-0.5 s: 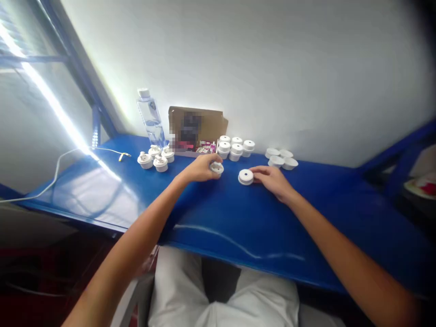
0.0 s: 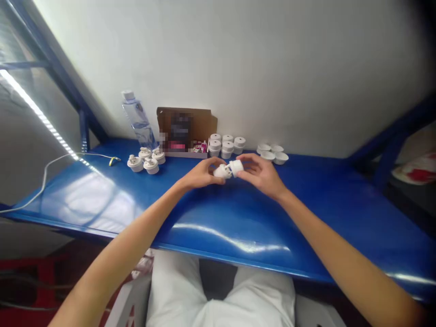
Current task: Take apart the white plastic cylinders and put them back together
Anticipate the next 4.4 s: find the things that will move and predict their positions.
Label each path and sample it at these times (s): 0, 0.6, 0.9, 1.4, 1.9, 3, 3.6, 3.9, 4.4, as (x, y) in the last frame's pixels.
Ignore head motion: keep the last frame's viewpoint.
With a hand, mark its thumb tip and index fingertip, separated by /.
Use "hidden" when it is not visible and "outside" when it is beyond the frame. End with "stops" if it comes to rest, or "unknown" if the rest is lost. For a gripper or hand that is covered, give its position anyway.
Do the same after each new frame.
left hand: (225, 184)/(226, 167) (227, 164)/(226, 169) (229, 169)/(226, 168) (231, 179)/(227, 165) (231, 168)/(227, 167) (230, 160)/(228, 169) (233, 174)/(229, 166) (235, 173)/(230, 164) (227, 154)/(223, 168)

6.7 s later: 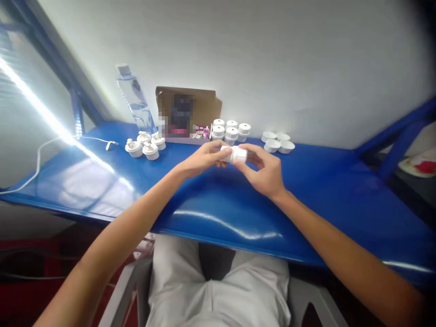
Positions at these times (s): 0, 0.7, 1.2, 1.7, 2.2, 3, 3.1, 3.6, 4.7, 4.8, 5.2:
white plastic socket body: (227, 154) (231, 156) (237, 156) (242, 143) stops
white plastic screw cap: (240, 156) (242, 156) (247, 149) (244, 136) stops
white plastic socket body: (151, 152) (151, 152) (151, 152) (160, 154) (170, 157) (221, 162) (223, 162) (223, 159) (230, 159) stops
white plastic screw cap: (272, 145) (272, 145) (264, 149) (257, 152) (251, 155) (241, 152) (235, 157) (236, 158) (240, 163) stops
left hand: (236, 152)/(233, 155) (239, 153)/(235, 151) (221, 151)/(219, 143) (162, 138)/(157, 130) (181, 154)/(175, 147) (226, 174)/(227, 158) (228, 176)/(228, 154) (231, 156)/(227, 164) (237, 171)/(234, 156) (239, 175)/(237, 157) (236, 169)/(240, 160)
right hand: (236, 162)/(238, 149) (244, 149)/(242, 151) (241, 149)/(248, 145) (251, 147)/(251, 135) (253, 155)/(251, 148) (238, 161)/(239, 146) (234, 165)/(234, 150) (234, 167)/(237, 151) (240, 150)/(234, 162) (239, 149)/(232, 164) (241, 151)/(236, 162)

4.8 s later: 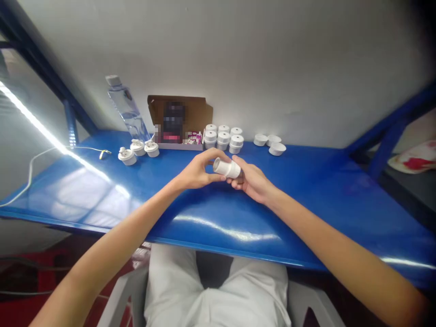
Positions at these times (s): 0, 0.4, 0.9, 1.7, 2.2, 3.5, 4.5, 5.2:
white plastic socket body: (221, 166) (222, 168) (249, 159) (247, 139) stops
white plastic screw cap: (234, 170) (235, 169) (255, 151) (249, 132) stops
white plastic socket body: (151, 149) (151, 149) (151, 149) (163, 148) (197, 163) (217, 171) (215, 163) (218, 165)
white plastic screw cap: (260, 140) (260, 140) (260, 140) (260, 140) (261, 139) (228, 167) stops
left hand: (231, 180)/(229, 162) (228, 174)/(232, 165) (184, 143)/(182, 136) (170, 152)/(169, 144) (199, 171)/(203, 156) (229, 182)/(220, 164) (225, 158)/(219, 160) (225, 168)/(224, 156)
right hand: (231, 154)/(225, 169) (233, 156)/(229, 166) (249, 155)/(260, 147) (243, 160)/(244, 142) (248, 157)/(258, 135) (226, 174)/(227, 161) (223, 165)/(224, 163) (228, 159)/(227, 163)

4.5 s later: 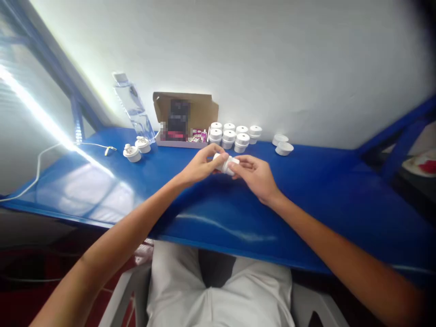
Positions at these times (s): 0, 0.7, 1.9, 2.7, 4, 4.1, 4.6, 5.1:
white plastic socket body: (221, 162) (224, 163) (227, 159) (231, 163) (255, 146) stops
white plastic screw cap: (232, 166) (235, 168) (239, 164) (242, 159) (257, 138) stops
white plastic socket body: (132, 153) (132, 153) (132, 153) (132, 153) (148, 156) (149, 156) (204, 170) (218, 173)
white plastic screw cap: (284, 149) (284, 149) (284, 149) (284, 149) (284, 149) (280, 150) (262, 155) (230, 171)
left hand: (232, 156)/(225, 158) (232, 167)/(230, 154) (234, 166)/(232, 149) (226, 167)/(224, 158) unknown
right hand: (229, 164)/(229, 161) (234, 158)/(233, 162) (240, 154)/(237, 160) (240, 155)/(248, 153) (261, 155)/(260, 147) (267, 152)/(267, 143) (260, 157)/(263, 144) (232, 178)/(230, 164)

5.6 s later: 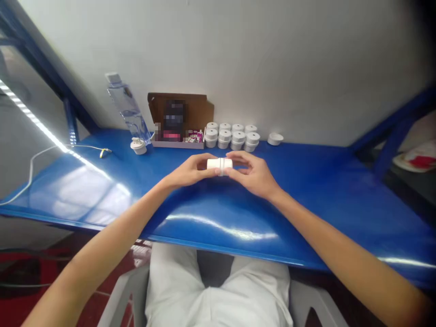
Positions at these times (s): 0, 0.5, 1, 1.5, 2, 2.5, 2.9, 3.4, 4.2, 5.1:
white plastic socket body: (214, 166) (212, 166) (216, 169) (264, 147) (266, 144) (267, 148) (265, 148) (260, 137) stops
white plastic screw cap: (227, 166) (226, 166) (229, 168) (274, 151) (274, 147) (270, 140) (268, 140) (263, 130) stops
white plastic socket body: (138, 146) (138, 146) (138, 146) hidden hidden hidden (139, 145) (153, 145) (214, 173) (215, 167)
white plastic screw cap: (275, 139) (275, 139) (275, 139) (275, 139) (275, 139) (275, 139) (275, 139) (275, 139) (241, 151) (227, 171)
left hand: (223, 171)/(222, 170) (223, 176)/(217, 161) (224, 180)/(218, 162) (165, 140)/(157, 130) (163, 153)/(155, 147) (152, 144)/(139, 138) (151, 148)/(135, 137) (161, 149)/(151, 139) (212, 182)/(216, 165) (221, 171)/(215, 160)
right hand: (225, 171)/(223, 160) (227, 166)/(228, 156) (231, 161)/(233, 157) (264, 149)/(273, 143) (265, 152)/(274, 143) (264, 150)/(274, 142) (264, 152)/(270, 154) (263, 151)/(265, 138) (238, 156)/(241, 148) (224, 163)/(222, 171)

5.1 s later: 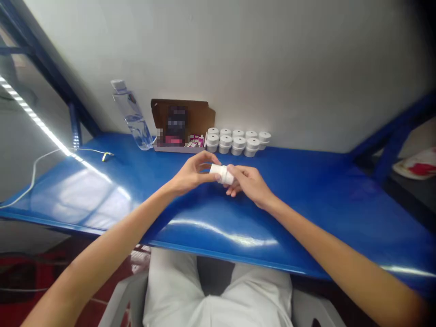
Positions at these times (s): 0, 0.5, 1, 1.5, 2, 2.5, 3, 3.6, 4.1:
white plastic socket body: (217, 173) (215, 167) (214, 170) (214, 171) (213, 169) (212, 174) (214, 170) (224, 179) (233, 168)
white plastic screw cap: (228, 176) (225, 170) (227, 169) (227, 171) (227, 170) (225, 174) (228, 170) (237, 176) (242, 164)
left hand: (222, 176)/(217, 165) (218, 160)/(211, 168) (221, 177)/(220, 167) (221, 181)/(218, 167) (220, 171)/(216, 168) (217, 164)/(216, 171) (224, 177)/(221, 169) (230, 191)/(233, 171) (226, 186)/(228, 172)
right hand: (225, 168)/(224, 176) (221, 178)/(225, 165) (223, 176)/(223, 165) (223, 174)/(224, 167) (221, 180)/(224, 166) (219, 185)/(222, 171) (224, 172)/(224, 169) (233, 161)/(230, 175) (240, 157)/(243, 161)

